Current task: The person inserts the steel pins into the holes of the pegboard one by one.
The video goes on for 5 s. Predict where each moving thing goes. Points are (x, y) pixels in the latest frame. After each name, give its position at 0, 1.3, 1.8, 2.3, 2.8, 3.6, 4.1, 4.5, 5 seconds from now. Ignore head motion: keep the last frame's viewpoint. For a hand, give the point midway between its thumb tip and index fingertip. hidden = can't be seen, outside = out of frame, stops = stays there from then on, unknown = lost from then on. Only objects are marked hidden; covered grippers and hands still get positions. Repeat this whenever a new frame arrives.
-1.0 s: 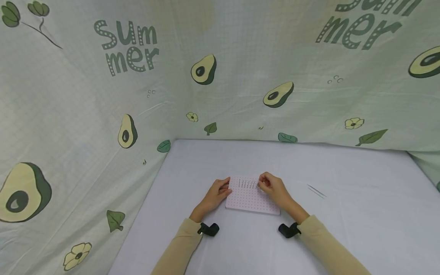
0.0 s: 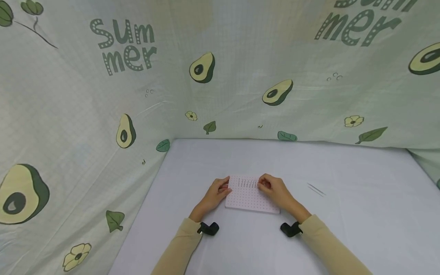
right hand: (260, 187) (300, 179) (314, 182) (322, 187) stops

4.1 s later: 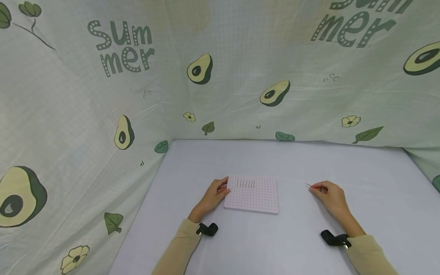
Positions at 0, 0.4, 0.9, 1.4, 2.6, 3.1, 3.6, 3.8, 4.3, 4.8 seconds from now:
steel pin: (311, 189) (311, 189) (312, 186) (310, 189) (310, 190) (306, 186) (300, 182) (296, 183) (283, 183) (265, 184)
right hand: (316, 191) (316, 187) (318, 189) (317, 192) (316, 193) (312, 189) (305, 184) (301, 183) (288, 182) (270, 184)

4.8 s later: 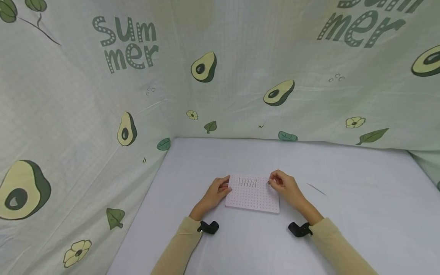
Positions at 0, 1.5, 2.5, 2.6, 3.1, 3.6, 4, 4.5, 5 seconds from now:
steel pin: (268, 183) (260, 184) stops
right hand: (273, 183) (264, 187) (294, 181) (297, 181) (312, 181) (320, 186) (322, 191) stops

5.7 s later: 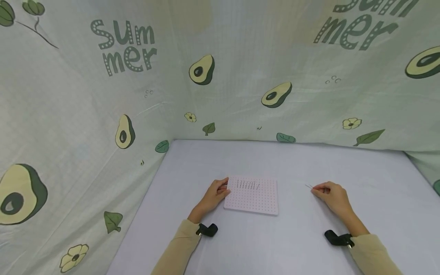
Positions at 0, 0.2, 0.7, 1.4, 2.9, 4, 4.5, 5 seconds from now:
steel pin: (311, 187) (311, 187) (311, 187) (310, 189) (310, 187) (307, 178) (299, 177) (283, 182)
right hand: (318, 192) (317, 192) (317, 192) (318, 193) (317, 191) (313, 181) (303, 179) (286, 182)

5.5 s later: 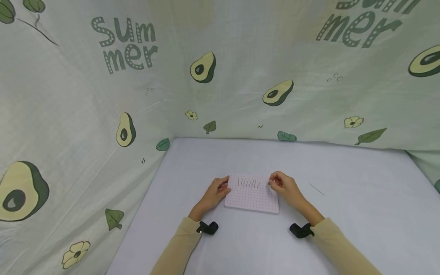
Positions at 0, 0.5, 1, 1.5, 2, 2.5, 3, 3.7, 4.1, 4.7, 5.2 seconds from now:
right hand: (272, 184) (267, 186) (265, 187) (264, 188) (270, 187) (280, 184) (293, 181) (310, 180) (318, 183) (322, 188) (322, 190)

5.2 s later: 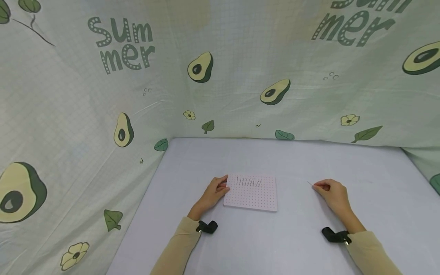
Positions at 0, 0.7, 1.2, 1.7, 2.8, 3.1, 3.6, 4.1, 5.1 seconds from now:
steel pin: (313, 186) (313, 185) (313, 186) (313, 185) (313, 182) (311, 178) (300, 180) (277, 179) (263, 183)
right hand: (320, 188) (320, 189) (320, 190) (320, 189) (320, 184) (317, 181) (304, 180) (281, 180) (266, 185)

